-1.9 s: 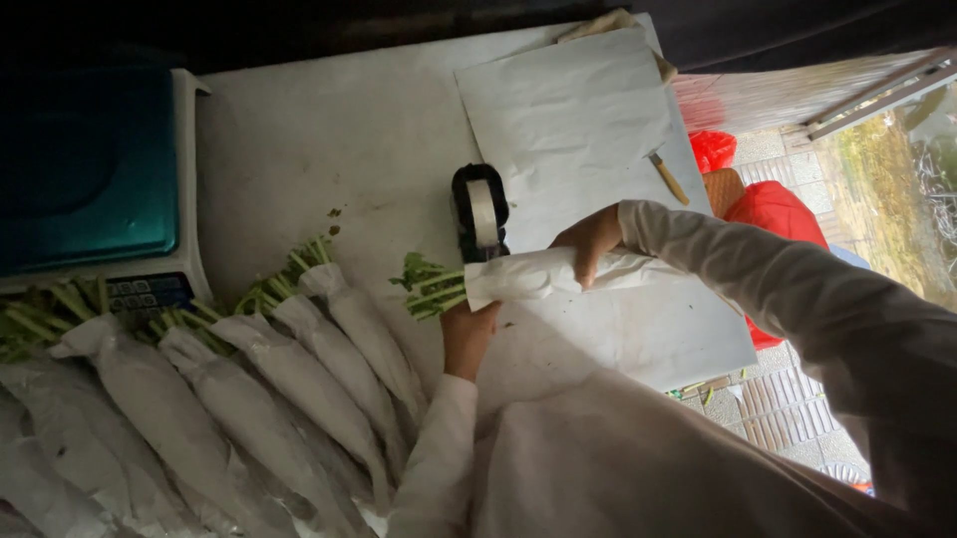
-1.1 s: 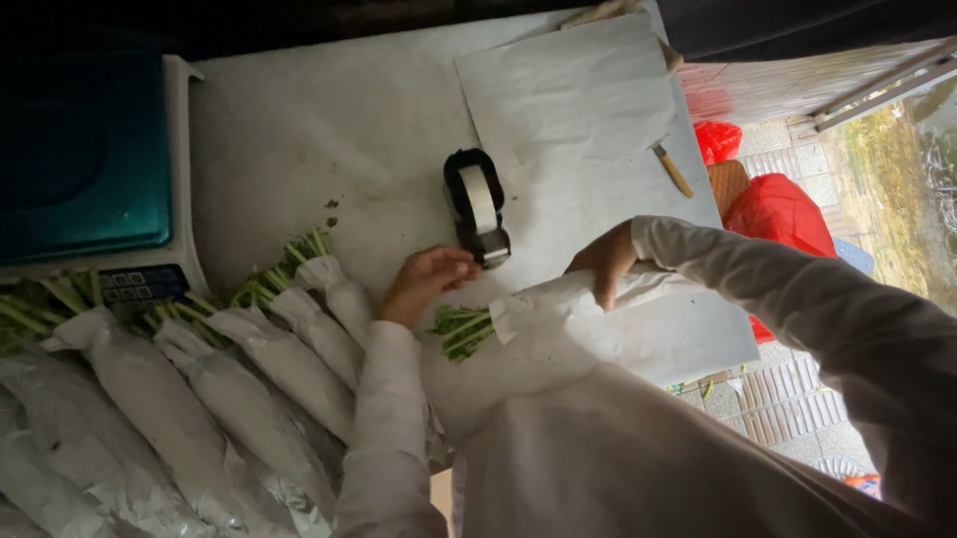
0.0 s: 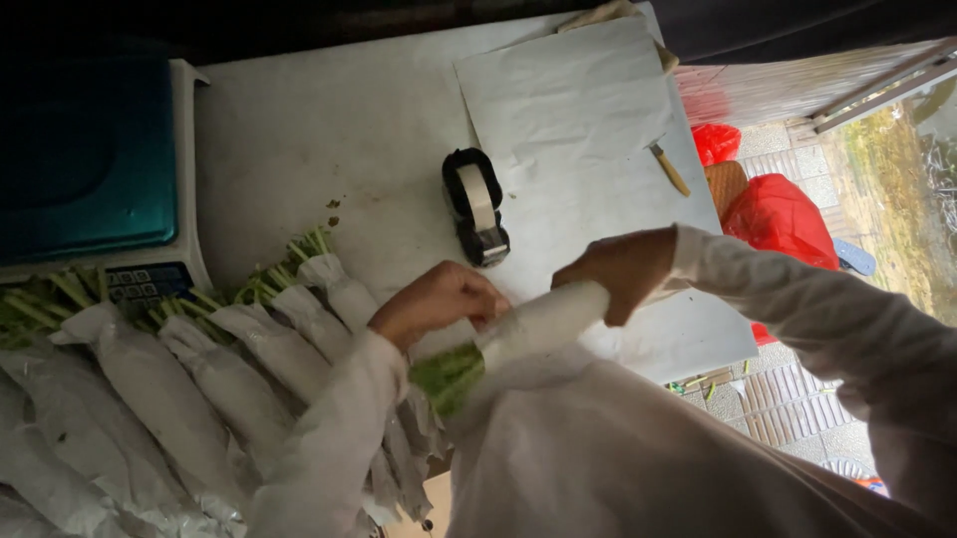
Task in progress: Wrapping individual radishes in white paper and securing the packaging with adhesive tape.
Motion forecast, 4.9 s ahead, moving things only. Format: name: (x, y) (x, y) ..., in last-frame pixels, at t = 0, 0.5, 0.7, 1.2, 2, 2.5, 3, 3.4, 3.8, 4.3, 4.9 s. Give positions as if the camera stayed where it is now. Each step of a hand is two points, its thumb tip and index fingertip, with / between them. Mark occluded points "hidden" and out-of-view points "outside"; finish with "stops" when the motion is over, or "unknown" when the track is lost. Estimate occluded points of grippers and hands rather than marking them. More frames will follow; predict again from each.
radish wrapped in white paper: (583, 306) (599, 313) (593, 308) (585, 307) (541, 196) (541, 222) (574, 318) (556, 236) (533, 243) (558, 273) (609, 262)
left hand: (505, 308)/(506, 312) (513, 338)/(503, 345) (498, 325)/(502, 337) (521, 369)/(529, 307) (584, 336)/(551, 273) (511, 306)/(486, 300) (499, 346)/(500, 312) (418, 255)/(413, 269) (494, 262)/(486, 249) (491, 272)/(480, 269) (487, 282)/(501, 280)
right hand: (614, 324)/(559, 301) (611, 313)/(566, 300) (585, 312)/(561, 288) (587, 279)/(562, 268) (520, 231)/(527, 190) (569, 275)/(564, 265) (579, 347)/(530, 304) (558, 274)/(544, 249) (535, 273)/(516, 261) (572, 315)/(536, 305) (611, 310)/(581, 250)

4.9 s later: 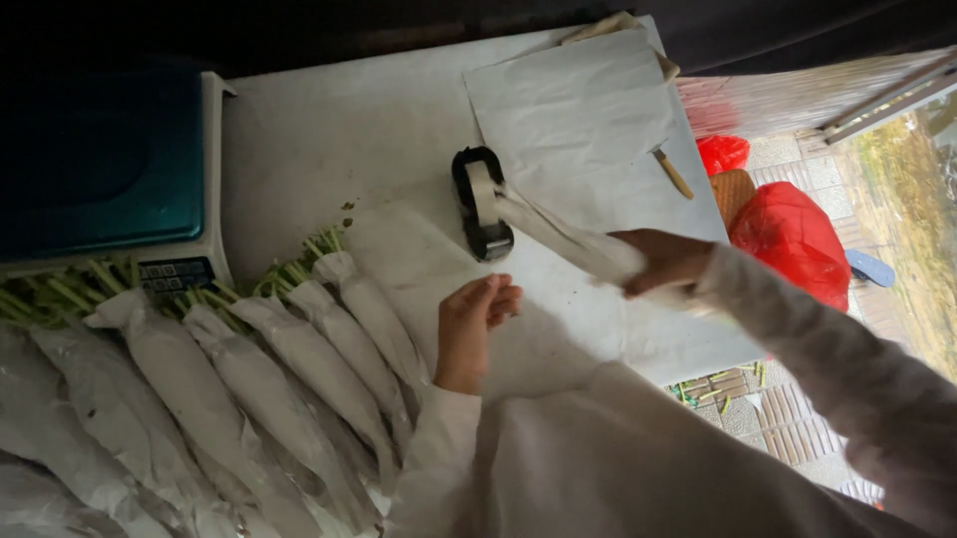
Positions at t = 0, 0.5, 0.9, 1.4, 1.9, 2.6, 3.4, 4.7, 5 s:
radish wrapped in white paper: (613, 260) (607, 274) (572, 255) (569, 251) (566, 258) (588, 299) (586, 304) (580, 285) (584, 278)
left hand: (493, 278)/(507, 277) (503, 274)/(516, 278) (502, 283)/(515, 285) (507, 279)/(511, 281) (503, 277)/(483, 266) (483, 262)/(483, 271) (501, 271)/(499, 293) (525, 301)/(462, 224) (518, 310)/(511, 308)
right hand: (615, 306)/(586, 250) (610, 307)/(566, 273) (575, 287)/(535, 263) (571, 279)/(531, 252) (555, 285)/(534, 271) (578, 335)/(550, 315) (581, 336)/(550, 314) (586, 331)/(569, 306) (582, 318)/(567, 292)

